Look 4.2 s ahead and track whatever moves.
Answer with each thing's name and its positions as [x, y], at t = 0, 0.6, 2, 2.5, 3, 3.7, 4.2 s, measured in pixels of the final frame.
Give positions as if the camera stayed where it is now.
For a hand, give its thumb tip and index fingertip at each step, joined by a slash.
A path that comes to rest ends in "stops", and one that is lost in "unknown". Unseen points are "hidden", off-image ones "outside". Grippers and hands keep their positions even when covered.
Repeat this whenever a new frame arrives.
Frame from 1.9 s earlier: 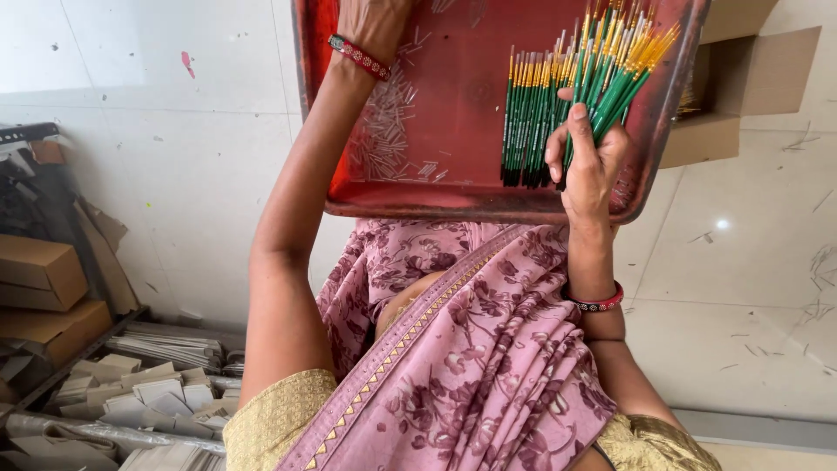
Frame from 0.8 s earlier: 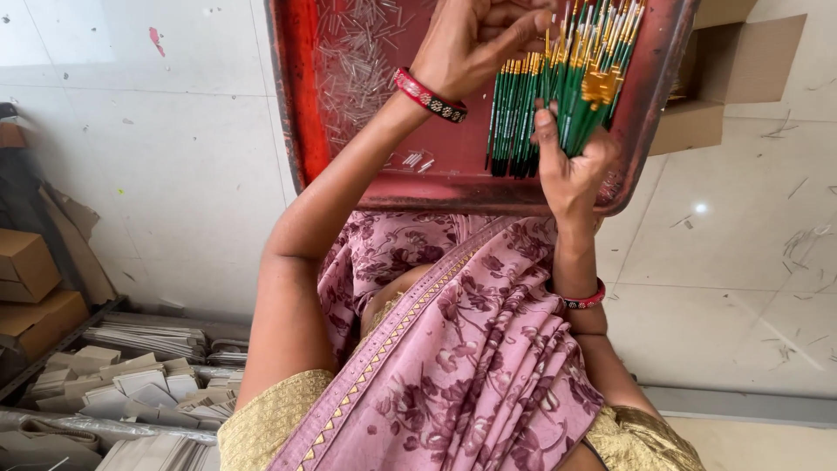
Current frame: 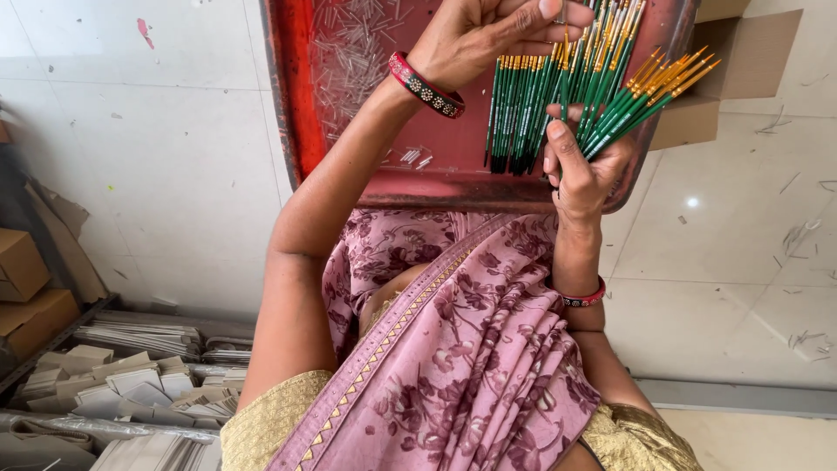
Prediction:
bunch of green paintbrushes: [625, 118] [583, 108] [631, 95] [642, 98] [601, 92] [602, 105] [597, 79]
green paintbrush: hidden hidden hidden hidden [567, 86] [550, 92] [487, 103]
left hand: [536, 8]/[565, 2] [549, 25]/[551, 7] [473, 12]/[463, 6] unknown
right hand: [560, 123]/[560, 115] [552, 100]/[561, 88] [605, 90]/[611, 83] [605, 91]/[604, 87] [565, 104]/[552, 88] [553, 113]/[536, 119] [572, 92]/[575, 74]

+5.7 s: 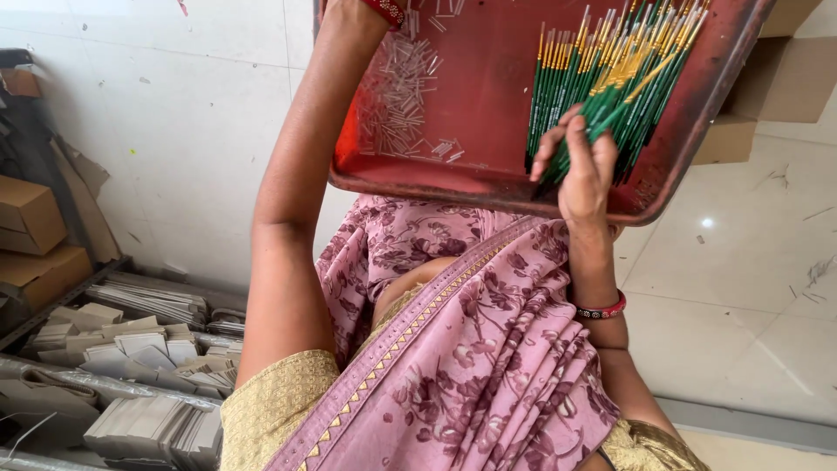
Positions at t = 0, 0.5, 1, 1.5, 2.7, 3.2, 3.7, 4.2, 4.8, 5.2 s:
bunch of green paintbrushes: [598, 115] [567, 111] [619, 114] [618, 128] [623, 124] [607, 101] [618, 118] [610, 117] [621, 115] [618, 124]
right hand: [586, 117]/[568, 122] [556, 123]/[537, 120] [594, 109]/[578, 109] [570, 130]/[566, 134] [579, 127]/[573, 133] [583, 106]/[587, 100] [584, 123]/[578, 122] [577, 120]/[576, 118] [590, 116]/[582, 113] [575, 129]/[576, 133]

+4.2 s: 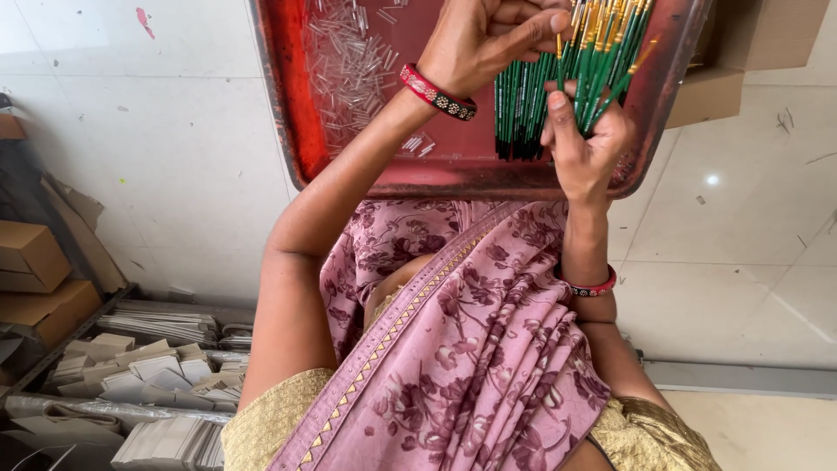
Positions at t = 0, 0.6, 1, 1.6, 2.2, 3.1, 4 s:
bunch of green paintbrushes: [595, 84] [606, 80] [604, 91] [636, 69] [640, 72] [607, 82] [596, 70]
left hand: [549, 18]/[566, 11] [541, 15]/[543, 19] [533, 12]/[562, 2] unknown
right hand: [560, 92]/[559, 89] [573, 85]/[566, 83] [559, 101]/[561, 104] [611, 64]/[612, 57] [612, 77]/[601, 69] [574, 94]/[560, 88] [579, 77]/[583, 60]

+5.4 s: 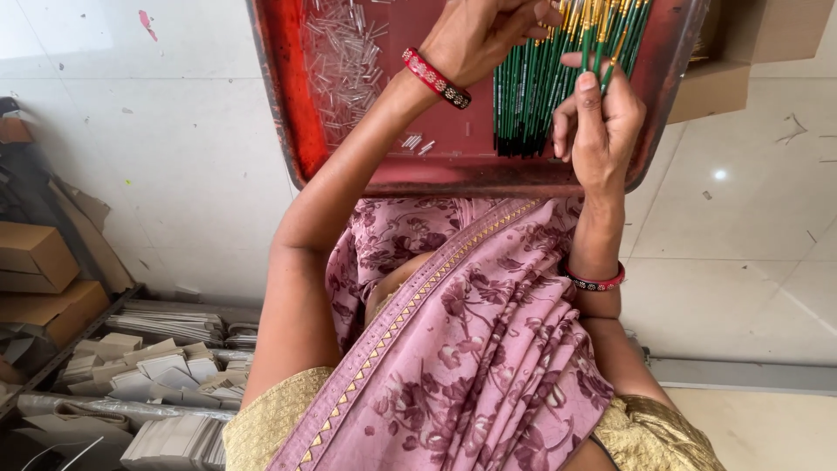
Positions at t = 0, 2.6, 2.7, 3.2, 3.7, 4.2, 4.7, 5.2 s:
bunch of green paintbrushes: [595, 68] [575, 64] [569, 64] [590, 99] [587, 65] [552, 77] [558, 74] [559, 76]
left hand: [532, 7]/[538, 9] outside [492, 6]/[500, 4] outside [527, 24]/[517, 20] [517, 4]/[542, 1] [533, 17]/[560, 6] outside
right hand: [590, 73]/[568, 60] [576, 75]/[548, 64] [567, 80]/[541, 78] [546, 100]/[541, 97] [571, 68]/[585, 37] [545, 91]/[530, 84] [550, 90]/[535, 79] [551, 96]/[541, 82]

